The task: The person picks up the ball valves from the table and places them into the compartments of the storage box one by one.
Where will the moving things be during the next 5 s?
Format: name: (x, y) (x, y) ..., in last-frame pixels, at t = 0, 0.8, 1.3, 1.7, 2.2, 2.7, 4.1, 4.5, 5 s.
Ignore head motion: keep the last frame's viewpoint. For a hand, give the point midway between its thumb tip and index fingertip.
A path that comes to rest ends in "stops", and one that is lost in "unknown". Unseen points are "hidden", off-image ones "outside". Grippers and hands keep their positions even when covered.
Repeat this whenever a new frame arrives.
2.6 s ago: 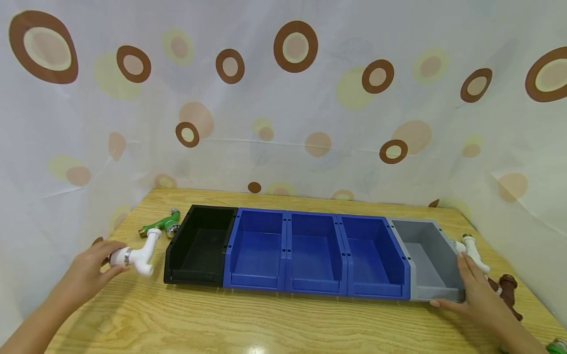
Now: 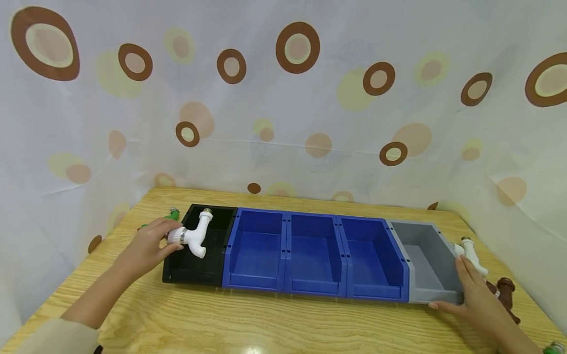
white plastic faucet valve: (194, 237) (204, 239) (208, 241) (210, 243) (212, 246) (213, 250) stops
left hand: (194, 235) (203, 236) (207, 237) (209, 239) (211, 241) (213, 244) (211, 251) stops

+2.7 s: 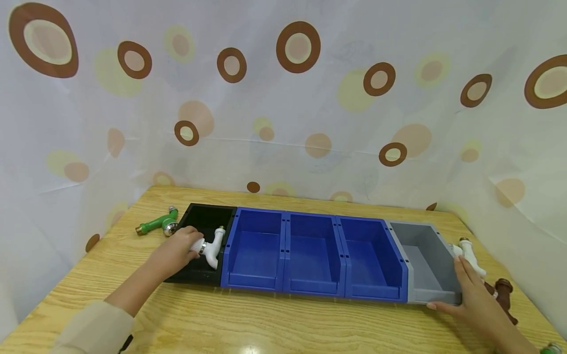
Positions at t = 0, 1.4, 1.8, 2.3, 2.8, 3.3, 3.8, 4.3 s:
left hand: (212, 243) (209, 250) (207, 250) (208, 248) (216, 244) (215, 232) (200, 223) (182, 221)

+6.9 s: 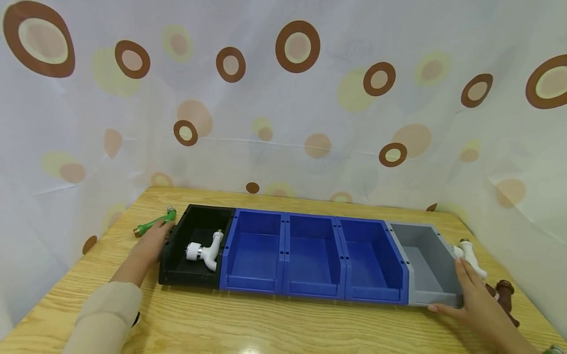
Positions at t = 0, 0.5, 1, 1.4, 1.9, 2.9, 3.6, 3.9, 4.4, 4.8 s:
green faucet valve with chrome knob: (159, 221) (158, 224) (156, 226) (154, 229) (151, 232) (149, 239) stops
left hand: (182, 228) (183, 229) (180, 233) (180, 235) (178, 239) (176, 246) (175, 251) (173, 252) (168, 251) (166, 249)

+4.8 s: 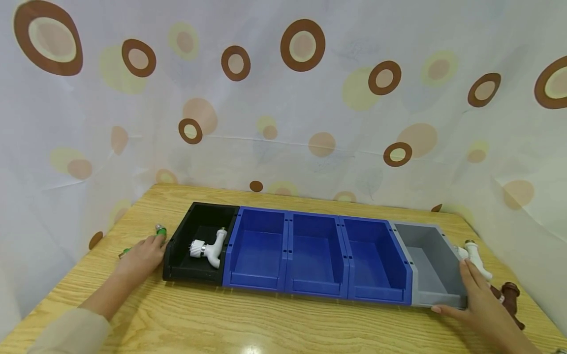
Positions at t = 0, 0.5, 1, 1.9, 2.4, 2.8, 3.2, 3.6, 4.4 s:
green faucet valve with chrome knob: (152, 239) (157, 231) (158, 227) (147, 226) (147, 224) (145, 224) (143, 221) (141, 219) (147, 214)
left hand: (171, 246) (167, 237) (160, 234) (152, 222) (150, 223) (149, 223) (147, 223) (144, 222) (148, 216)

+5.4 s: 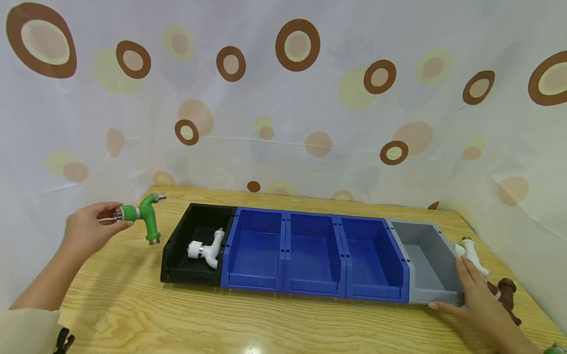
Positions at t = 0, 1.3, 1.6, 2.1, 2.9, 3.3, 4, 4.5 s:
green faucet valve with chrome knob: (144, 212) (178, 210) (182, 211) (196, 214) (223, 223) (234, 226) (249, 234) (255, 236)
left hand: (141, 213) (173, 209) (177, 210) (192, 213) (219, 221) (228, 224) (244, 231) (253, 235)

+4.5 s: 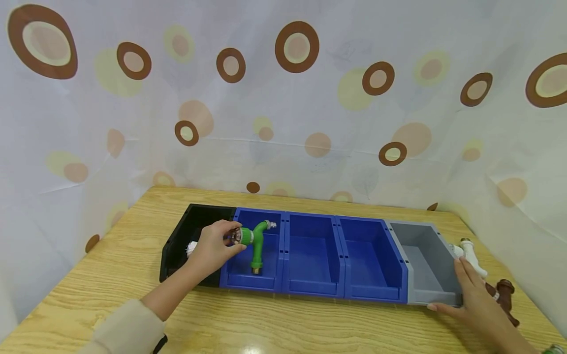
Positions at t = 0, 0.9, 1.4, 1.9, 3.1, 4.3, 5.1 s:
green faucet valve with chrome knob: (254, 237) (258, 240) (259, 240) (259, 240) (263, 243) (263, 246) (259, 248)
left hand: (252, 235) (257, 236) (260, 236) (262, 235) (262, 238) (258, 244) (261, 244)

